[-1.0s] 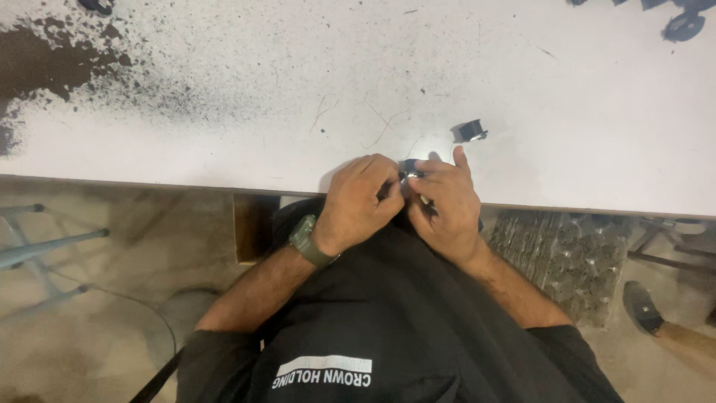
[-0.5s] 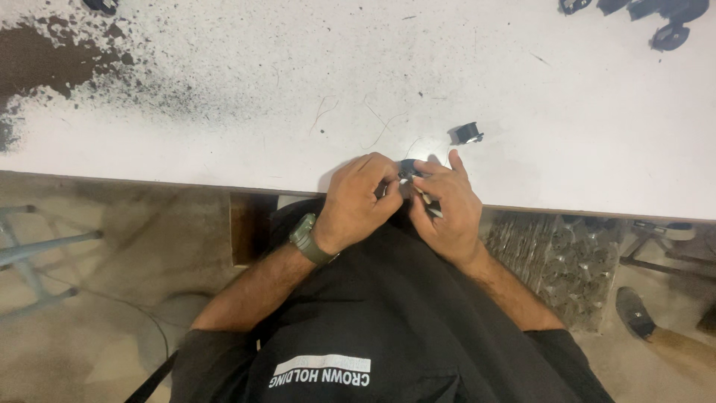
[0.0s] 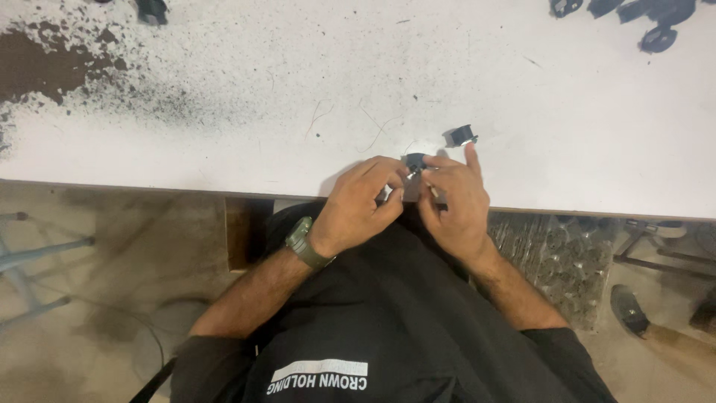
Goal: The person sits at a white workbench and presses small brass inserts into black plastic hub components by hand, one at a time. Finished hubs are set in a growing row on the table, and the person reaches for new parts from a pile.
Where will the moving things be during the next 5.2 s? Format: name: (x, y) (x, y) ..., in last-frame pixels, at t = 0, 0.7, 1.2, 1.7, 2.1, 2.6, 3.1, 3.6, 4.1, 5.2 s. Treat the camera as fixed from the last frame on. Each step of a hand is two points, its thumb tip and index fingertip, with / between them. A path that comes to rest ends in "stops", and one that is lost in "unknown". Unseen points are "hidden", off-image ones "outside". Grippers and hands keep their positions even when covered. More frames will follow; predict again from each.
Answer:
black plastic hub: (415, 165) (547, 9) hidden hidden hidden hidden hidden hidden hidden hidden
small blade with tape-wrapped handle: (436, 196) (476, 34) (303, 262) (417, 140) (419, 141) (441, 135) (441, 132) (418, 136) (415, 137) (403, 149)
black plastic hub: (151, 10) (151, 10) (151, 10) (151, 10) (151, 10) (151, 10) (374, 141) (362, 138) (423, 159) (419, 167)
left hand: (397, 191)/(395, 185) (178, 161)/(165, 154) (151, 126)/(129, 113) unknown
right hand: (427, 183)/(430, 173) (476, 46)/(475, 21) (305, 265)/(308, 253) (420, 150)/(422, 143) (421, 149)/(425, 143) (441, 146)/(446, 142) (441, 143)/(452, 133) (424, 155)/(420, 146) (397, 181)/(411, 149) (398, 189)/(400, 158)

